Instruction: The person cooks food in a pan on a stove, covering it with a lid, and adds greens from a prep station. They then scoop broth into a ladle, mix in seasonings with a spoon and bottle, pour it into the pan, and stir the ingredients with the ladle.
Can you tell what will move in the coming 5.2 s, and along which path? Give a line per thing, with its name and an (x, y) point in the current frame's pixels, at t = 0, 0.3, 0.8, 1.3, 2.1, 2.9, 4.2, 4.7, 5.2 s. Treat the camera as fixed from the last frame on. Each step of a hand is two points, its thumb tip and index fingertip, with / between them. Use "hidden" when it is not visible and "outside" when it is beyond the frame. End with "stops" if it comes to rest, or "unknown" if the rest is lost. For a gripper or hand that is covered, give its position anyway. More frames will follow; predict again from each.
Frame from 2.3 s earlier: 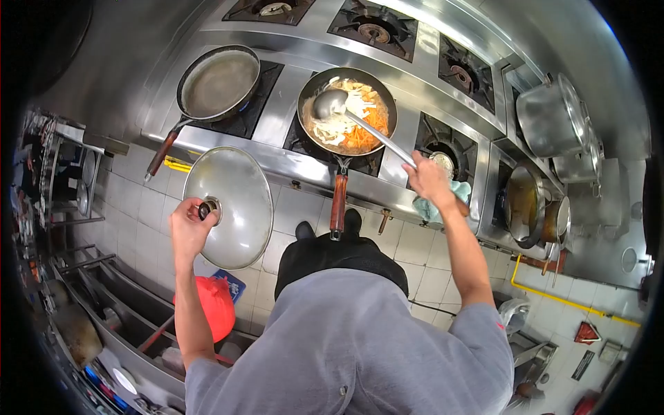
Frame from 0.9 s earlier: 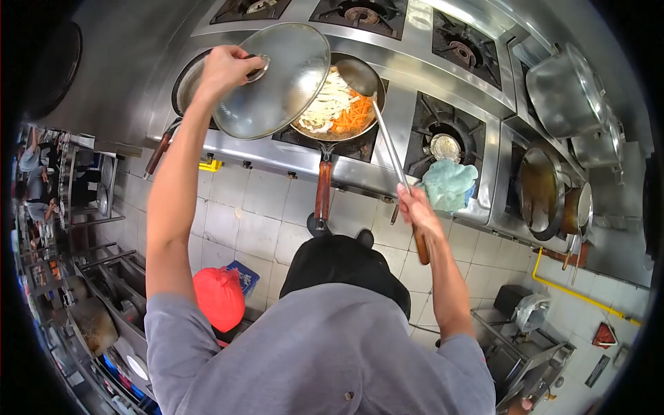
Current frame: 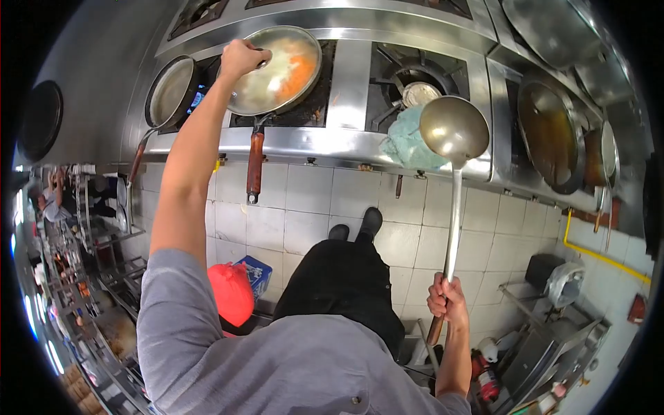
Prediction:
long steel ladle with wooden grip: (455, 207) (440, 259) (437, 292) (441, 294) (443, 296) (446, 301) (545, 400) (553, 388) (560, 389)
left hand: (268, 55)/(252, 56) (272, 56)/(257, 57) (274, 54)/(259, 57) (271, 52)/(255, 55) (256, 162)/(251, 164) (266, 161)/(256, 158) (443, 236)/(440, 241) (523, 255)/(520, 254) (527, 337)/(519, 333)
right hand: (447, 278)/(444, 293) (415, 316)/(412, 325) (405, 338)/(403, 343) (412, 337)/(409, 340) (417, 327)/(413, 329) (423, 328)/(417, 331) (538, 389)/(534, 390) (547, 380)/(545, 381) (555, 386)/(552, 388)

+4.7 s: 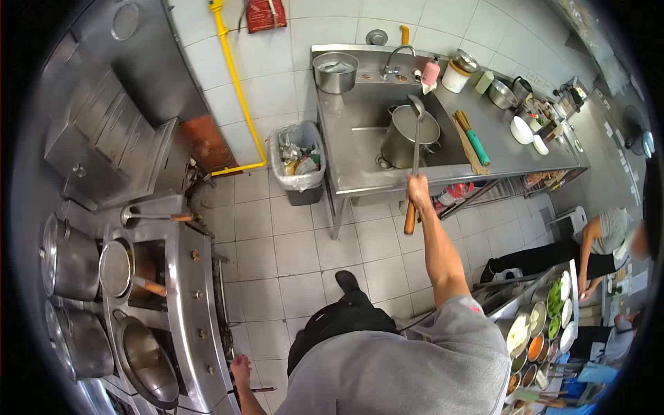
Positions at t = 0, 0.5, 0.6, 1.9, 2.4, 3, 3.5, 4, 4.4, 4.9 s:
long steel ladle with wooden grip: (416, 159) (419, 115) (422, 120) (397, 142) (342, 176) (276, 407) outside outside outside outside
left hand: (244, 356)/(245, 358) (320, 331)/(323, 333) (321, 331)/(325, 337) (349, 368)/(350, 373) (367, 408)/(374, 408) outside/(396, 407) outside outside outside outside
right hand: (408, 174)/(410, 177) (419, 124)/(424, 123) (420, 124)/(418, 128) (394, 154)/(400, 158) (339, 197)/(346, 201) (281, 399)/(278, 394) outside outside outside outside

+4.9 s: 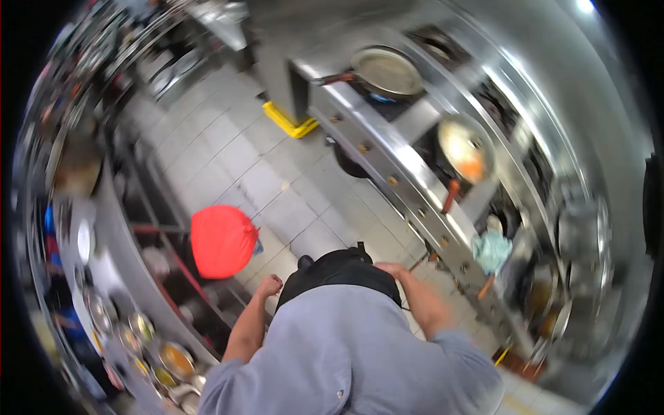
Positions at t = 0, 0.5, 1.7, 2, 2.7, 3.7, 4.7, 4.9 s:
left hand: (281, 283)/(281, 283) (295, 293)/(292, 296) (298, 340)/(299, 339) (275, 331)/(276, 331) (238, 304)/(241, 306) (216, 293)/(219, 294) (295, 293)/(290, 291) (283, 293)/(279, 295)
right hand: (368, 267)/(366, 274) (373, 259)/(371, 259) (252, 255)/(263, 252) (240, 254)/(254, 253) (259, 217)/(263, 216) (336, 321)/(338, 323) (390, 313)/(390, 312) (383, 282)/(382, 281)

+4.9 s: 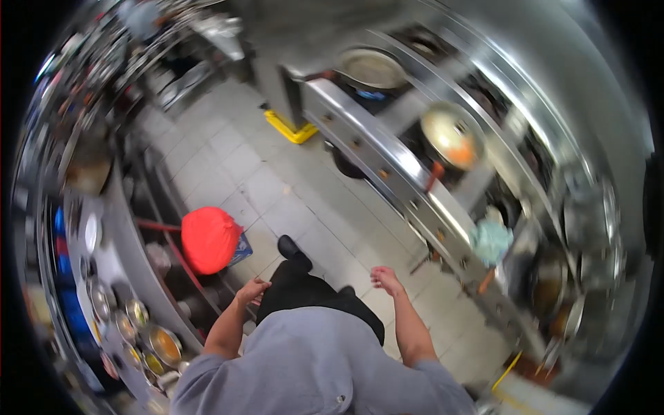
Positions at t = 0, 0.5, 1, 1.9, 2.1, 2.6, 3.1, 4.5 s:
large white plate: hidden hidden hidden hidden hidden hidden (35, 150) (41, 128)
left hand: (271, 282)/(268, 286) (239, 254)/(241, 256) (230, 245)/(232, 250) (193, 211)/(198, 213) (171, 206)/(172, 204) (187, 155)/(192, 155) (168, 142)/(172, 143) (200, 145)/(201, 147)
right hand: (373, 274)/(372, 273) (314, 221)/(318, 229) (250, 153)/(259, 161) (92, 109)/(94, 109) (64, 115)/(63, 116) (37, 144)/(33, 139) (36, 143)/(36, 143) (50, 117)/(49, 116)

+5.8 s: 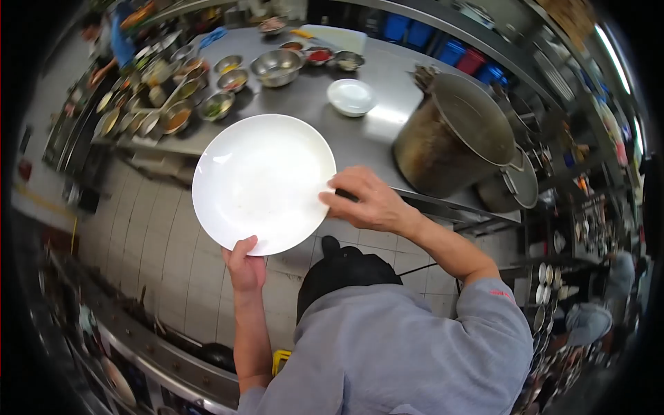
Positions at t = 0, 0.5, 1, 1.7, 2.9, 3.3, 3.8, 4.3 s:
large white plate: (265, 185) (349, 76) (380, 76) (407, 85) stops
large white plate: hidden (557, 70) (557, 70) (551, 65) (280, 117) (261, 134) (244, 126) (237, 132)
left hand: (250, 239)/(236, 208) (359, 80)/(353, 72) (391, 76)/(389, 75) (416, 90)/(421, 91) (302, 323)/(299, 320) (302, 349)/(301, 347) (249, 326)/(253, 328) (206, 326)/(215, 328)
right hand: (341, 205)/(330, 195) (542, 127)/(550, 116) (564, 84)/(570, 80) (561, 73)/(563, 71) (318, 133)/(320, 124) (275, 152)/(273, 151) (239, 164)/(233, 158) (200, 243)/(200, 243)

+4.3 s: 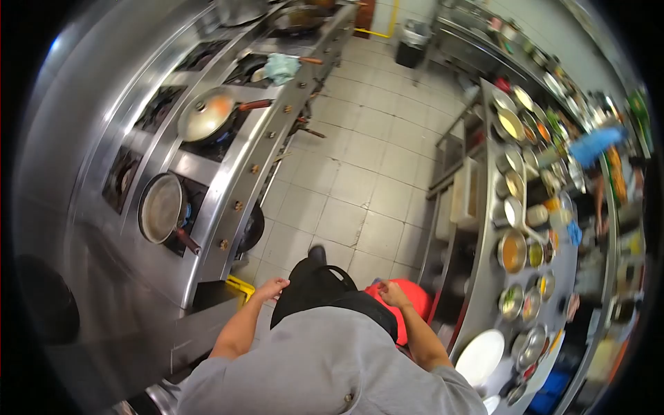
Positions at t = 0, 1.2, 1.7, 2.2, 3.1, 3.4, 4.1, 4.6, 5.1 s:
left hand: (289, 284)/(286, 286) (294, 219)/(291, 222) (324, 199)/(328, 205) (307, 190)/(308, 192) (342, 156)/(346, 156) (363, 143)/(364, 145) (384, 130)/(385, 132) (382, 132)/(385, 132) (371, 137)/(370, 140)
right hand: (381, 291)/(380, 287) (373, 142)/(373, 143) (350, 106)/(349, 108) (391, 128)/(390, 129) (516, 99)/(519, 101) (533, 118)/(536, 118) (524, 123)/(525, 122) (530, 122)/(532, 122) (534, 128)/(535, 126)

